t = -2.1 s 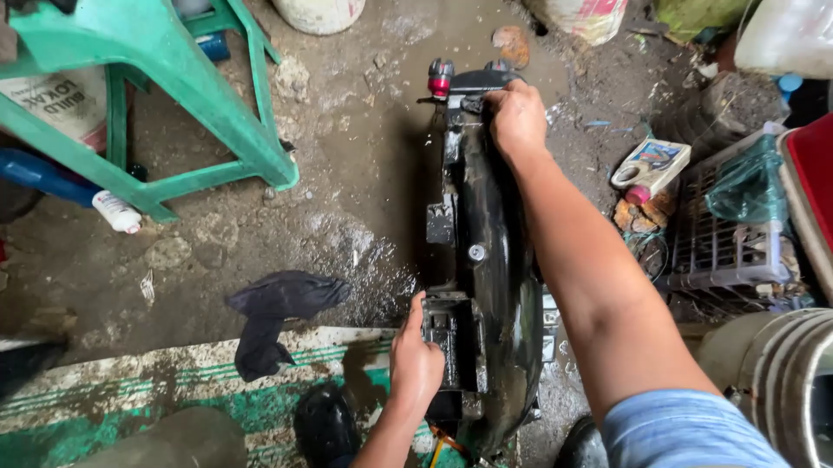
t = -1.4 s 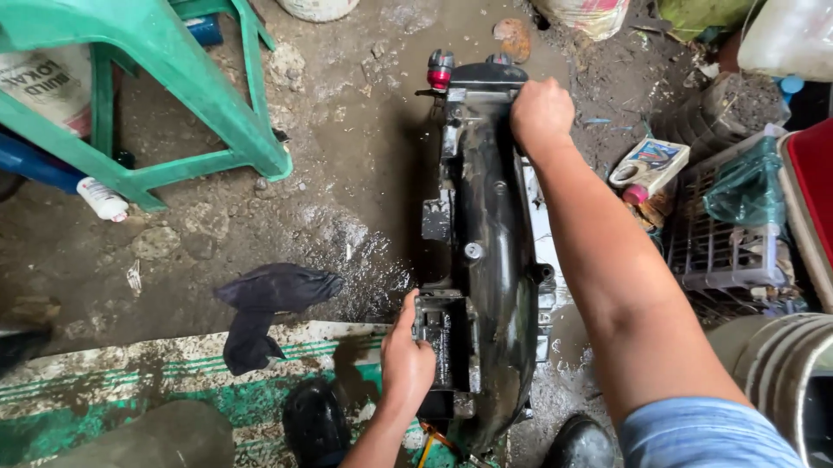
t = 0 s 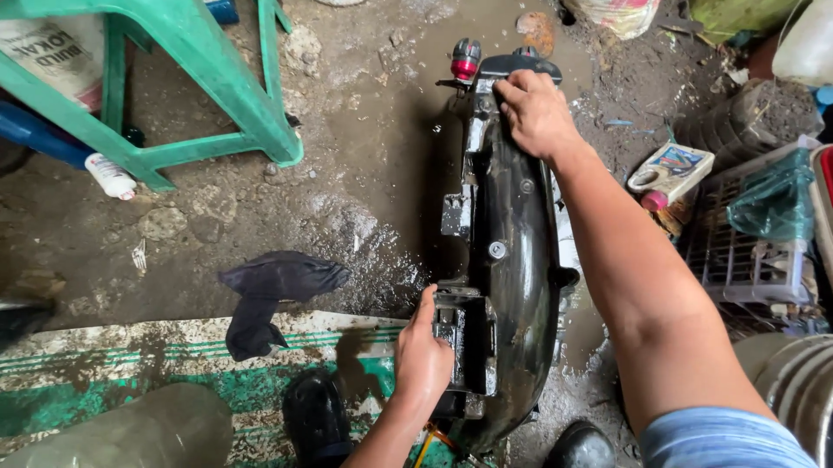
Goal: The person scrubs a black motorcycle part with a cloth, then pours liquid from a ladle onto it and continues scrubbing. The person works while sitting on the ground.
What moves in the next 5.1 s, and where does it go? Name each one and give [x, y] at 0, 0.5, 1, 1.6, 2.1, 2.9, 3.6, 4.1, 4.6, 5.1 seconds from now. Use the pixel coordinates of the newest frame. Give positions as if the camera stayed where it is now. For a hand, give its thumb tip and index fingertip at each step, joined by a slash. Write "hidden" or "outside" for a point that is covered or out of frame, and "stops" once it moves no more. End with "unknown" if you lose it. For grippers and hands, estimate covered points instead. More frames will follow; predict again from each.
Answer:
small dark scrubbing cloth: hidden hidden hidden hidden hidden [505, 131] [515, 159] [506, 111] [502, 118] [538, 193]
right hand: [502, 107]/[495, 83] [512, 108]/[497, 93] [502, 100]/[495, 85] [556, 119]/[540, 115] [546, 91]/[557, 63] [512, 166]/[495, 130] [517, 209]/[502, 180] [517, 141]/[498, 118] [520, 138]/[497, 126] [536, 209]/[534, 184]

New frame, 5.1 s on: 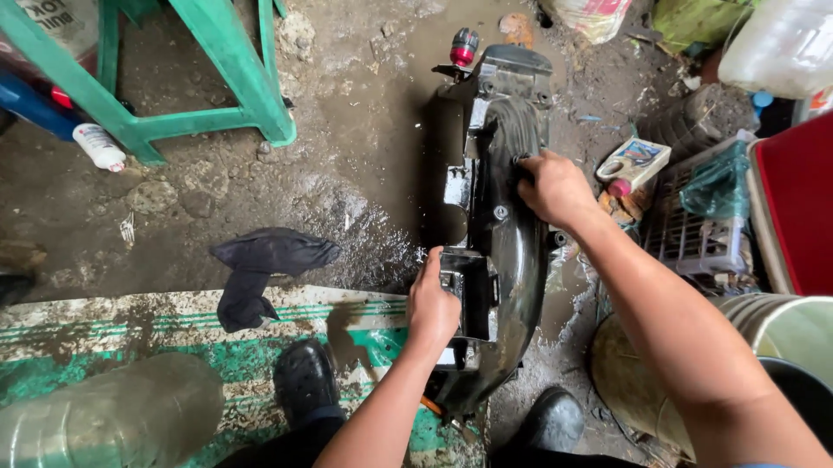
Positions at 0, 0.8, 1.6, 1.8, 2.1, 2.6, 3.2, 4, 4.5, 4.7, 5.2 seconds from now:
black plastic motorcycle fender: [501, 227] [506, 222] [498, 250] [493, 244] [504, 229] [503, 228] [502, 223] [499, 222] [498, 231] stops
small dark scrubbing cloth: [523, 172] hidden hidden [513, 174] [511, 134] [537, 141] [531, 128] [514, 126] [512, 194] [493, 156] [503, 251]
right hand: [522, 186]/[520, 165] [457, 160]/[464, 169] [475, 170]/[474, 176] [498, 201]/[509, 176] [511, 133]/[516, 123] [545, 140]/[538, 134] [535, 121]/[534, 116] [502, 144]/[522, 110] [529, 236]/[497, 199] [491, 188]/[466, 178] [492, 266]/[515, 224]

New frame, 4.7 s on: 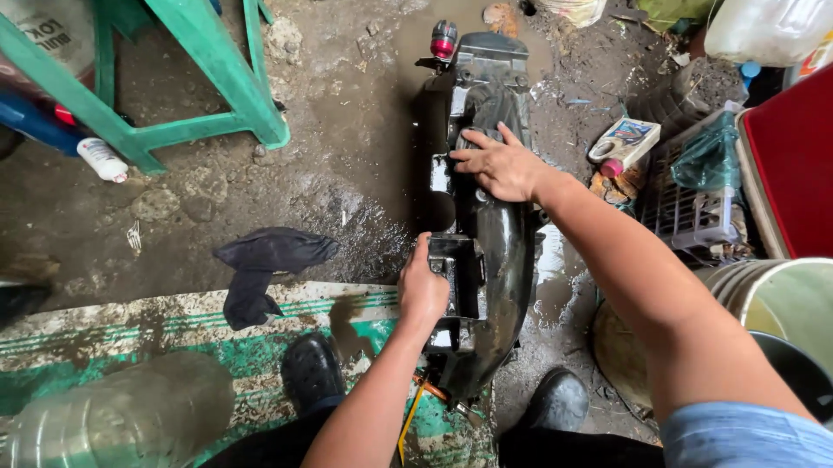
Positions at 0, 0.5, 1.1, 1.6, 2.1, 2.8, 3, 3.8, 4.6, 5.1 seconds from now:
black plastic motorcycle fender: [488, 217] [485, 221] [491, 209] [490, 214] [489, 218] [479, 215] [488, 202] [490, 230] [501, 231] [495, 227]
small dark scrubbing cloth: [479, 146] [493, 237] [498, 262] [503, 282] [496, 246] hidden hidden [510, 311] [504, 305] [491, 278]
left hand: [430, 286]/[428, 235] [436, 279]/[436, 239] [434, 272]/[430, 235] [436, 272]/[431, 235] [430, 269]/[424, 231] [424, 273]/[421, 234] [429, 272]/[425, 232] [433, 264]/[433, 234] [444, 270]/[443, 234] [440, 269]/[439, 233]
right hand: [479, 177]/[455, 169] [483, 252]/[503, 210] [461, 237]/[457, 223] [490, 323]/[486, 290] [483, 259]/[477, 237] [480, 250]/[463, 243] [474, 240]/[458, 241] [518, 305]/[517, 289] [510, 301]/[505, 288] [484, 281]/[480, 270]

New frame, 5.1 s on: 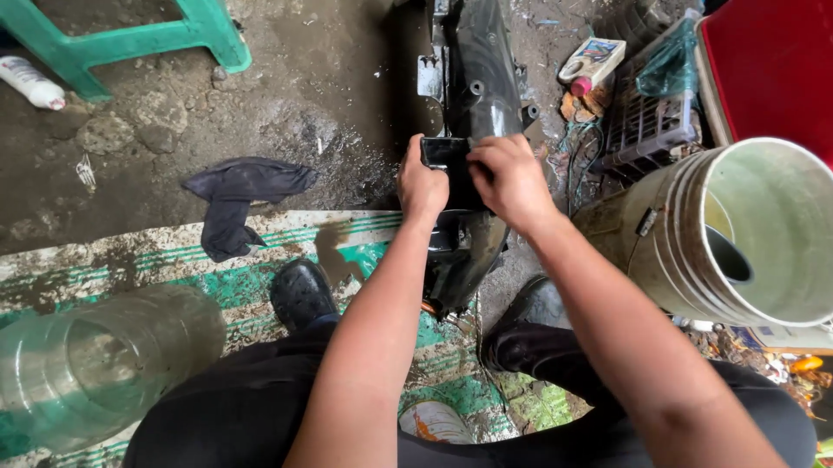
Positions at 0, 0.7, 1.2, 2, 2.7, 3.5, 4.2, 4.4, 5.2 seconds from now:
black plastic motorcycle fender: [479, 121] [483, 114] [481, 115] [478, 113] [475, 115] [460, 120] [456, 123] stops
small dark scrubbing cloth: [479, 166] [487, 147] [528, 147] hidden hidden hidden hidden hidden hidden
left hand: [426, 168]/[422, 133] [438, 168]/[431, 132] [444, 140]/[431, 130] [433, 149]/[421, 130] [427, 152]/[417, 133] [389, 157]/[392, 135] [391, 156]/[389, 140] [389, 157]/[387, 138] [401, 156]/[394, 139]
right hand: [471, 171]/[468, 158] [487, 175]/[485, 170] [520, 87]/[525, 85] [444, 185]/[443, 188] [445, 191]/[445, 199] [378, 152]/[391, 172] [394, 139]/[401, 162] [373, 165]/[394, 186] [389, 229]/[393, 221]

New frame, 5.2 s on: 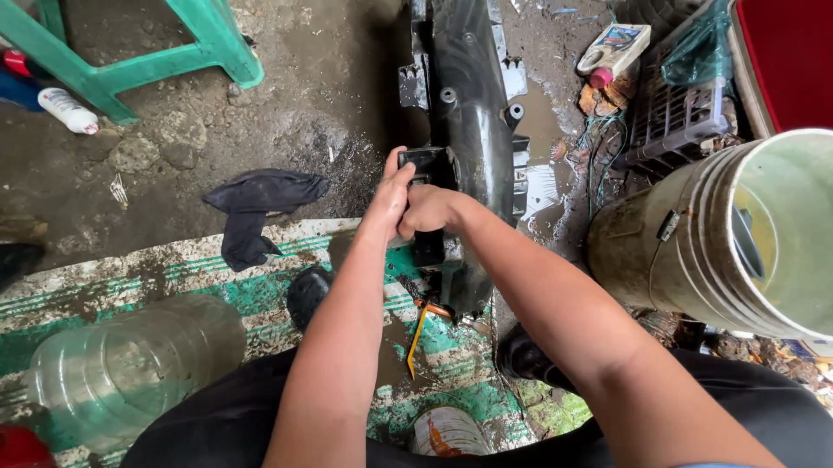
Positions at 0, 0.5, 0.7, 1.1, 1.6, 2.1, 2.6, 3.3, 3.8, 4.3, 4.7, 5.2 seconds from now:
black plastic motorcycle fender: [462, 127] [470, 123] [470, 118] [474, 115] [472, 113] [474, 115] [486, 102] [483, 105] [474, 118] stops
small dark scrubbing cloth: hidden hidden hidden [427, 156] [427, 164] [486, 147] [460, 155] [481, 134] [501, 114] [481, 155] [498, 179] [483, 189]
left hand: [408, 162]/[402, 144] [412, 164]/[409, 141] [413, 164]/[410, 142] [417, 161]/[418, 140] [419, 164]/[418, 144] [434, 157]/[427, 138] [476, 181]/[449, 134] [454, 184]/[436, 136] [427, 181]/[414, 137] [421, 170]/[412, 136] [428, 177]/[419, 135] [419, 174]/[410, 137]
right hand: [396, 238]/[401, 228] [418, 172]/[417, 173] [423, 162]/[423, 161] [437, 146]/[438, 148] [431, 130]/[431, 143] [506, 131]/[490, 116] [474, 137]/[473, 121] [458, 125]/[464, 118] [508, 111]/[500, 94] [482, 195]/[478, 147] [490, 213]/[491, 175] [483, 219]/[473, 186]

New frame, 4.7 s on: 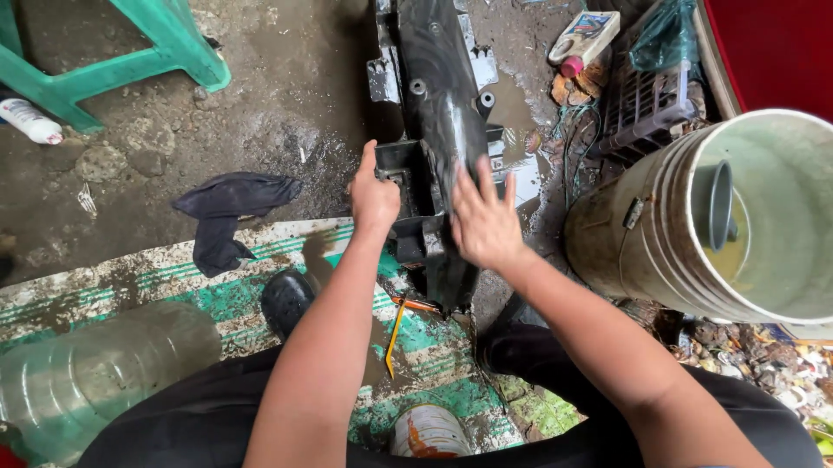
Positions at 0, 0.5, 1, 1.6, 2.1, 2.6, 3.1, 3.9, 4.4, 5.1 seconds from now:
small dark scrubbing cloth: [458, 182] [443, 193] [452, 117] [449, 239] [445, 245] [432, 264] [432, 240] [434, 248] [440, 111] [454, 102]
left hand: [387, 182]/[376, 141] [379, 180]/[370, 142] [380, 186]/[375, 141] [381, 184]/[373, 144] [375, 183]/[368, 147] [370, 185]/[362, 147] [378, 181]/[371, 146] [379, 180]/[371, 145] [375, 191]/[374, 146] [390, 186]/[381, 147]
right hand: [452, 217]/[451, 179] [445, 223]/[433, 191] [472, 165]/[451, 108] [433, 273]/[443, 232] [454, 268]/[440, 245] [439, 280]/[426, 266] [444, 260]/[434, 240] [438, 277]/[427, 242] [440, 141]/[441, 107] [450, 128]/[458, 92]

